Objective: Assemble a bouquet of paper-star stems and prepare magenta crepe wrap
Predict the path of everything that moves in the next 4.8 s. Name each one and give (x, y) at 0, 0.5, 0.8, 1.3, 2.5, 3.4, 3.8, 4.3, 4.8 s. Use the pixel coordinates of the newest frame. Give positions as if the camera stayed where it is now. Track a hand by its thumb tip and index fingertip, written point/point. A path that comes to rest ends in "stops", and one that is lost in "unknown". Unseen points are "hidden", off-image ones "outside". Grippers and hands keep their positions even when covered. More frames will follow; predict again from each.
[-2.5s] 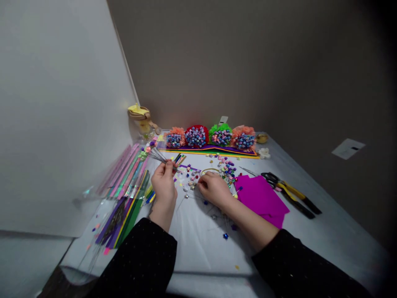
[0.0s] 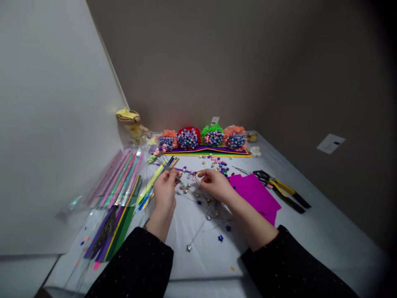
bouquet of pastel paper-star stems: (159, 157) (170, 156) (190, 163) (194, 166) (194, 167) (192, 164) stops
pale paper star on a wire stem: hidden (224, 158) (199, 169) (203, 168) (205, 168) hidden hidden hidden hidden
left hand: (177, 168)/(177, 173) (186, 172)/(186, 176) (197, 180)/(198, 187) (199, 183)/(200, 188) (204, 184)/(203, 189) (201, 182)/(200, 186) (201, 182)/(200, 185) (202, 181)/(200, 183) (195, 181)/(197, 183)
right hand: (199, 186)/(198, 178) (217, 171)/(222, 165) (197, 176)/(201, 177) (202, 173)/(203, 175) (207, 169)/(208, 172) (200, 175)/(202, 176) (206, 171)/(207, 174) (213, 169)/(214, 172) (196, 178)/(200, 178)

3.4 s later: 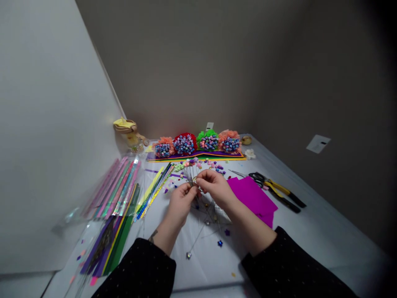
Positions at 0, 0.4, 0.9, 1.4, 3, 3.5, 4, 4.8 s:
bouquet of pastel paper-star stems: (189, 170) (186, 170) (185, 171) (186, 171) (191, 189) (197, 190) (200, 184) (208, 184)
left hand: (198, 187)/(198, 191) (199, 187)/(197, 191) (200, 187)/(197, 189) (193, 186)/(194, 188) (191, 192)/(193, 190) (190, 193)/(193, 195) (193, 191)/(197, 193) (197, 193)/(199, 200)
right hand: (197, 180)/(199, 182) (203, 176)/(204, 179) (209, 174)/(210, 176) (194, 183)/(197, 184) (194, 188)/(191, 191) (198, 189)/(198, 196) (192, 191)/(190, 194) (192, 189)/(191, 193)

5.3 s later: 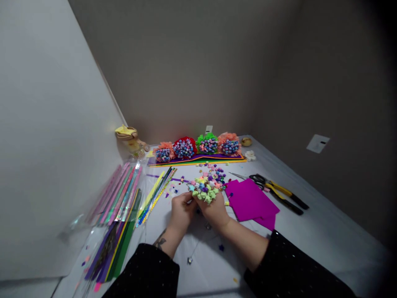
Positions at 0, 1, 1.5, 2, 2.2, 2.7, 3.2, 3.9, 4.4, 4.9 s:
bouquet of pastel paper-star stems: (205, 189) (154, 165) (149, 164) (150, 165) (146, 165) (149, 164) (188, 177) (195, 180) (202, 180) (201, 181)
paper star on a thin wire stem: hidden hidden hidden hidden hidden (203, 179) (198, 183) (208, 177) (213, 178) hidden
left hand: (199, 197)/(201, 203) (172, 175)/(171, 177) (168, 175)/(167, 177) (169, 176)/(169, 177) (166, 175)/(167, 178) (171, 179)/(171, 179) (202, 193)/(203, 198) (203, 196)/(204, 199) (206, 201)/(209, 203) (208, 201)/(208, 203)
right hand: (194, 194)/(195, 197) (202, 182)/(201, 183) (204, 201)/(202, 203) (197, 207)/(197, 210) (195, 206)/(196, 207) (203, 181)/(204, 187) (199, 186)/(202, 192) (210, 181)/(212, 172) (217, 179)/(217, 179) (218, 186)/(228, 175)

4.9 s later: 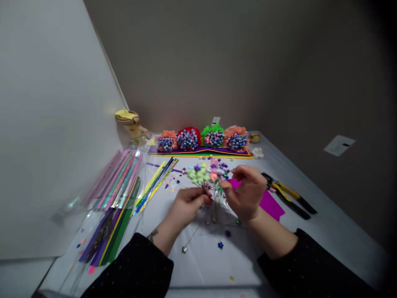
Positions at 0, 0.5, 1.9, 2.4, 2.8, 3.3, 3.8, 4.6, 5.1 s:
bouquet of pastel paper-star stems: (204, 175) (140, 156) (146, 156) (178, 161) (183, 164) (197, 171) (205, 174) (146, 155) (150, 155)
paper star on a thin wire stem: hidden hidden (200, 178) (198, 182) (196, 185) (211, 171) (217, 173) hidden hidden
left hand: (211, 197)/(209, 199) (166, 167)/(163, 169) (167, 167)/(166, 169) (193, 179)/(193, 183) (198, 182)/(198, 184) (202, 189)/(204, 193) (207, 195)/(209, 197) (171, 169)/(170, 170) (175, 170)/(174, 171)
right hand: (223, 182)/(237, 171) (195, 195)/(196, 196) (200, 180)/(202, 182) (197, 184)/(201, 185) (195, 188)/(199, 189) (216, 176)/(213, 165) (223, 175)/(219, 175) (199, 188)/(195, 190) (196, 186)/(195, 189)

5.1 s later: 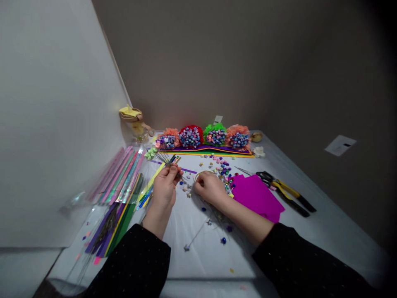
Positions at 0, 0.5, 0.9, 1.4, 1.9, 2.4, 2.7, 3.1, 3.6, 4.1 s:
bouquet of pastel paper-star stems: (155, 151) (186, 157) (198, 163) (201, 165) (204, 166) (209, 166) (204, 164) (156, 149) (161, 149) (149, 147)
silver star on a wire stem: (196, 235) (196, 235) (196, 235) (196, 235) (196, 235) (196, 235) (196, 235) (196, 235) (196, 235) (181, 218)
blue star on a wire stem: (223, 241) (223, 241) (223, 241) (223, 241) (223, 241) (223, 241) (223, 241) (223, 241) (223, 241) (193, 212)
paper star on a thin wire stem: (195, 185) (214, 166) (205, 174) (213, 168) (217, 165) (218, 169) hidden hidden hidden hidden
left hand: (179, 166)/(177, 168) (198, 176)/(197, 179) (208, 184)/(206, 191) (208, 185)/(207, 191) (208, 187)/(207, 194) (211, 191)/(211, 196) (209, 187)/(207, 194) (177, 165)/(175, 168) (179, 164)/(179, 168) (170, 161)/(170, 165)
right hand: (199, 183)/(198, 186) (215, 166)/(217, 165) (206, 176)/(208, 180) (216, 171)/(216, 169) (221, 168)/(219, 162) (222, 170)/(221, 172) (221, 172)/(225, 167) (210, 193)/(207, 197) (249, 232)/(244, 245) (214, 213)/(199, 208)

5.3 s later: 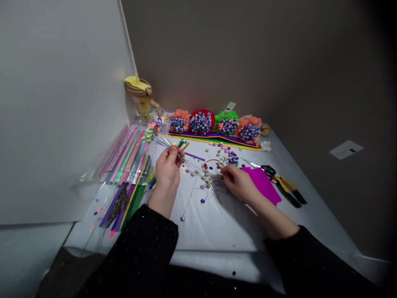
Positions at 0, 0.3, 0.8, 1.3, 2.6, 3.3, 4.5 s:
bouquet of pastel paper-star stems: (154, 132) (156, 131) (156, 131) (177, 135) (216, 157) (186, 142) (198, 143)
silver star on a wire stem: (188, 203) (188, 203) (202, 178) (224, 142) (255, 153) hidden hidden
left hand: (178, 144)/(176, 149) (178, 145)/(177, 149) (179, 145)/(178, 149) (195, 153)/(193, 157) (214, 172)/(215, 173) (205, 160)/(202, 161) (210, 163)/(207, 164)
right hand: (226, 177)/(221, 174) (216, 170)/(212, 171) (197, 173)/(197, 174) (225, 142)/(224, 144) (243, 160)/(242, 157) (337, 151)/(348, 144) (220, 161)/(221, 163)

